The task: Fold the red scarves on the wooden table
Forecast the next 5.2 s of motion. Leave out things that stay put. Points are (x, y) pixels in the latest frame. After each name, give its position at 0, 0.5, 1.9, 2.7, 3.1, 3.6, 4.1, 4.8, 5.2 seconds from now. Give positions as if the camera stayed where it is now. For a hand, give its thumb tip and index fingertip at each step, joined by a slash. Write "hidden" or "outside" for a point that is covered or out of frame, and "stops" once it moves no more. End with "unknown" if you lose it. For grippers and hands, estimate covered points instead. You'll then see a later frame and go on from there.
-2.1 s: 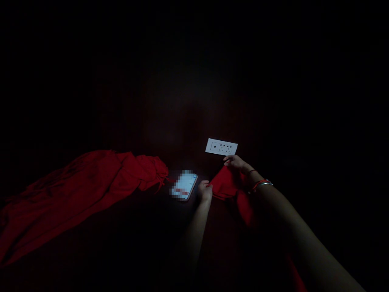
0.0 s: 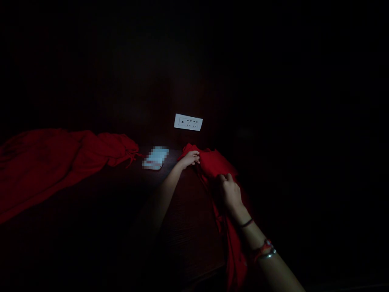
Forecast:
red scarf: (224, 199) (222, 187) (235, 210) (226, 207) (226, 199) (220, 197) (225, 200) (220, 188) (214, 177)
right hand: (222, 183)/(220, 178) (222, 216)/(221, 193) (270, 225)/(259, 215) (232, 187)/(236, 177) (233, 174)/(232, 164) (210, 169)/(215, 159) (203, 163)/(209, 151) (211, 146)/(209, 148) (206, 150)/(206, 149)

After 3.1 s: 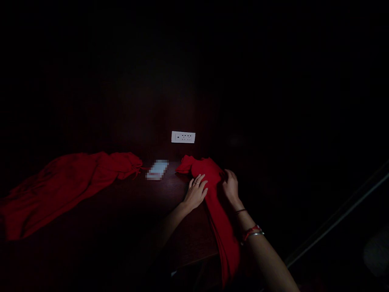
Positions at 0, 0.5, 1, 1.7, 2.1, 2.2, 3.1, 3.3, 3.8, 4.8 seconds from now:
red scarf: (219, 201) (216, 200) (219, 202) (215, 192) (210, 184) (210, 184) (212, 192) (216, 180) (213, 185) (213, 185)
left hand: (206, 188)/(208, 179) (202, 181)/(194, 171) (186, 190)/(179, 178) (170, 170)/(173, 170) (188, 160)/(188, 161) (187, 160)/(188, 160) (183, 165)/(185, 160) (165, 170)/(166, 164) (126, 195)/(124, 188) (107, 194)/(111, 186)
right hand: (223, 178)/(222, 169) (204, 176)/(209, 166) (197, 171)/(202, 159) (204, 155)/(203, 157) (201, 160)/(202, 158) (203, 156)/(202, 155) (195, 163)/(199, 157) (185, 169)/(188, 161) (151, 197)/(153, 190) (149, 193)/(153, 191)

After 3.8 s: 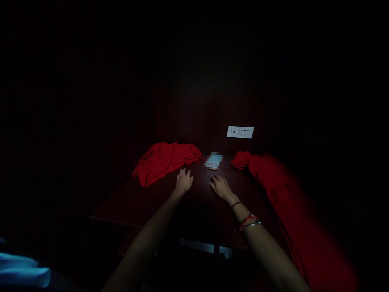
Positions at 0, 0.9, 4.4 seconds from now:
red scarf with long fringe: (161, 161) (161, 161) (271, 182)
left hand: (192, 177)/(190, 171) (181, 173)/(182, 168) (181, 169)/(176, 157)
right hand: (211, 183)/(212, 178) (209, 180)/(211, 179) (219, 164)/(220, 153)

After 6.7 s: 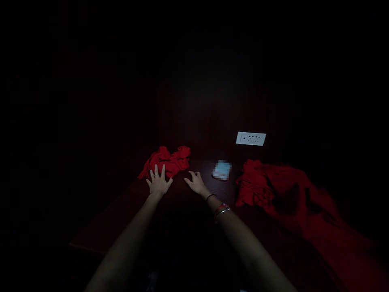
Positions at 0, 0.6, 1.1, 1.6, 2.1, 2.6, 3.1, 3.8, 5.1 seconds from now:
red scarf with long fringe: (280, 191) (271, 187) (238, 194) (216, 184) (217, 180) (220, 187) (220, 190) (221, 191) (221, 195)
left hand: (171, 177)/(164, 165) (212, 187)/(208, 172) (208, 178)/(210, 178) (190, 167)/(192, 165) (199, 172)/(198, 170) (215, 190)/(213, 189) (214, 190)/(215, 189) (216, 192)/(218, 193) (219, 183)/(222, 184)
right hand: (186, 177)/(189, 171) (246, 185)/(245, 184) (237, 187)/(240, 178) (237, 188)/(237, 175) (257, 175)/(252, 177) (241, 183)/(240, 185) (243, 185)/(247, 189) (248, 193)/(248, 195) (234, 195)/(231, 194)

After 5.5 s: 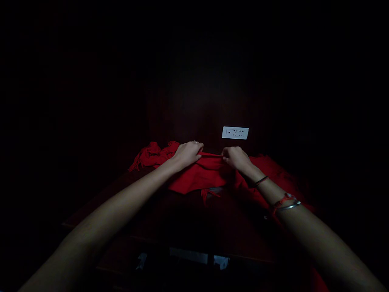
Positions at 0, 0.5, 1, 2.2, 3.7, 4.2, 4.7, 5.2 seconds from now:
red scarf with long fringe: (208, 170) (207, 138) (200, 165) (199, 194) (192, 202) (186, 203) (185, 195) (180, 197)
left hand: (200, 153)/(201, 152) (160, 120)/(158, 116) (158, 117)/(160, 116) (189, 181)/(190, 184) (159, 146)/(154, 147) (194, 199)/(194, 185) (205, 182)/(204, 174) (201, 173)/(199, 175)
right hand: (225, 159)/(222, 158) (262, 129)/(263, 127) unknown

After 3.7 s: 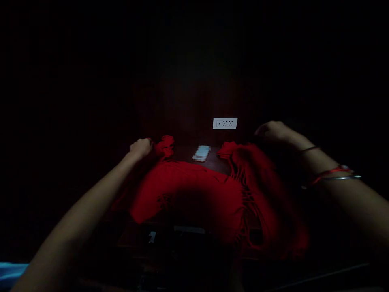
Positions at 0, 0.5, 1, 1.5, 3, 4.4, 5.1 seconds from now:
red scarf with long fringe: (188, 191) (184, 192) (183, 185) (178, 187) (172, 186) (172, 185) (182, 182)
left hand: (153, 145)/(149, 147) (191, 188)/(190, 176) (199, 172)/(198, 165) (195, 165)/(193, 167) (201, 177)/(201, 169) (200, 176)/(202, 168) (189, 161)/(193, 162)
right hand: (259, 133)/(256, 136) (214, 181)/(213, 178) (208, 173)/(208, 169) (212, 175)/(212, 172) (213, 174)/(209, 172) (206, 173)/(205, 172) (226, 165)/(225, 166)

